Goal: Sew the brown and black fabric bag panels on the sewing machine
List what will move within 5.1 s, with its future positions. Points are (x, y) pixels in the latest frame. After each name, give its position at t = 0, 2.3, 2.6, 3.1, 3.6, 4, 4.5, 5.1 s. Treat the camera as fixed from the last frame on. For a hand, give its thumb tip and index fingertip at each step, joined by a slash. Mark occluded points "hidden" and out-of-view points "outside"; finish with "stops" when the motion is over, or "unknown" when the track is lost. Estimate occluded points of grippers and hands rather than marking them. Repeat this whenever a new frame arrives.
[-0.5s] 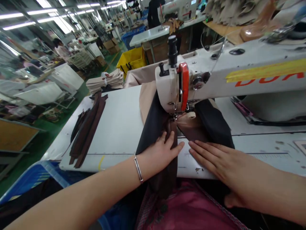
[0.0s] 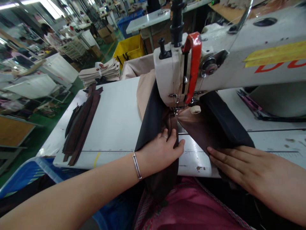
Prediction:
brown, black and beige fabric bag: (184, 131) (183, 128) (182, 124) (175, 121) (179, 128) stops
left hand: (174, 150)/(183, 142) (178, 139)/(182, 128) (179, 131)/(181, 123) (157, 155)/(169, 144) (180, 177)/(186, 170) (181, 181)/(187, 172) (184, 181)/(188, 174) (179, 177)/(186, 173)

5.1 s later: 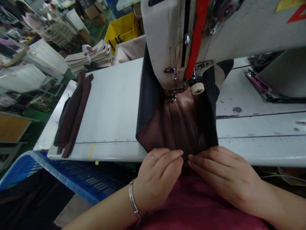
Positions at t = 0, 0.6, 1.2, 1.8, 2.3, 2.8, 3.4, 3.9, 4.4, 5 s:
brown, black and beige fabric bag: (177, 114) (177, 114) (178, 112) (181, 109) (180, 102) (178, 104) (176, 103) (174, 101) (166, 96) (156, 86)
left hand: (176, 165)/(184, 161) (182, 169)/(185, 164) (183, 172)/(188, 165) (181, 134)/(185, 120) (180, 129)/(182, 118) (175, 144)/(179, 137) (174, 147)/(181, 140) (176, 142)/(181, 139) (172, 133)/(177, 131) (172, 119)/(176, 118)
right hand: (204, 173)/(191, 165) (202, 173)/(190, 166) (205, 173)/(191, 167) (202, 171)/(185, 163) (193, 155)/(181, 151) (196, 150)/(184, 143) (195, 151)/(185, 145) (193, 148)/(181, 142) (189, 140)/(178, 133) (186, 127)/(176, 121)

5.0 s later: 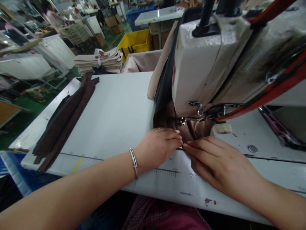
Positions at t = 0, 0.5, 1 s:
brown, black and beige fabric bag: (166, 105) (164, 85) (163, 76)
left hand: (179, 146)/(183, 144) (179, 129)/(181, 129) (179, 122)/(179, 123)
right hand: (195, 159)/(184, 149) (192, 142)/(184, 132) (191, 137)/(186, 130)

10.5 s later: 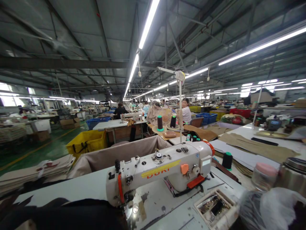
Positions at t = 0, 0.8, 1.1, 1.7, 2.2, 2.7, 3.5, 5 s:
brown, black and beige fabric bag: (67, 216) (67, 216) (67, 216) (67, 216) (67, 216) outside outside outside

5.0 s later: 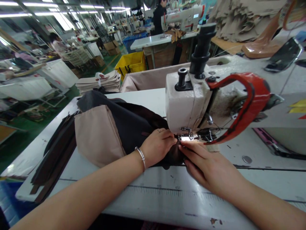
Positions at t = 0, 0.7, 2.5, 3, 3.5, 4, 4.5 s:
brown, black and beige fabric bag: (122, 131) (122, 131) hidden hidden (83, 172) (115, 167) (123, 64)

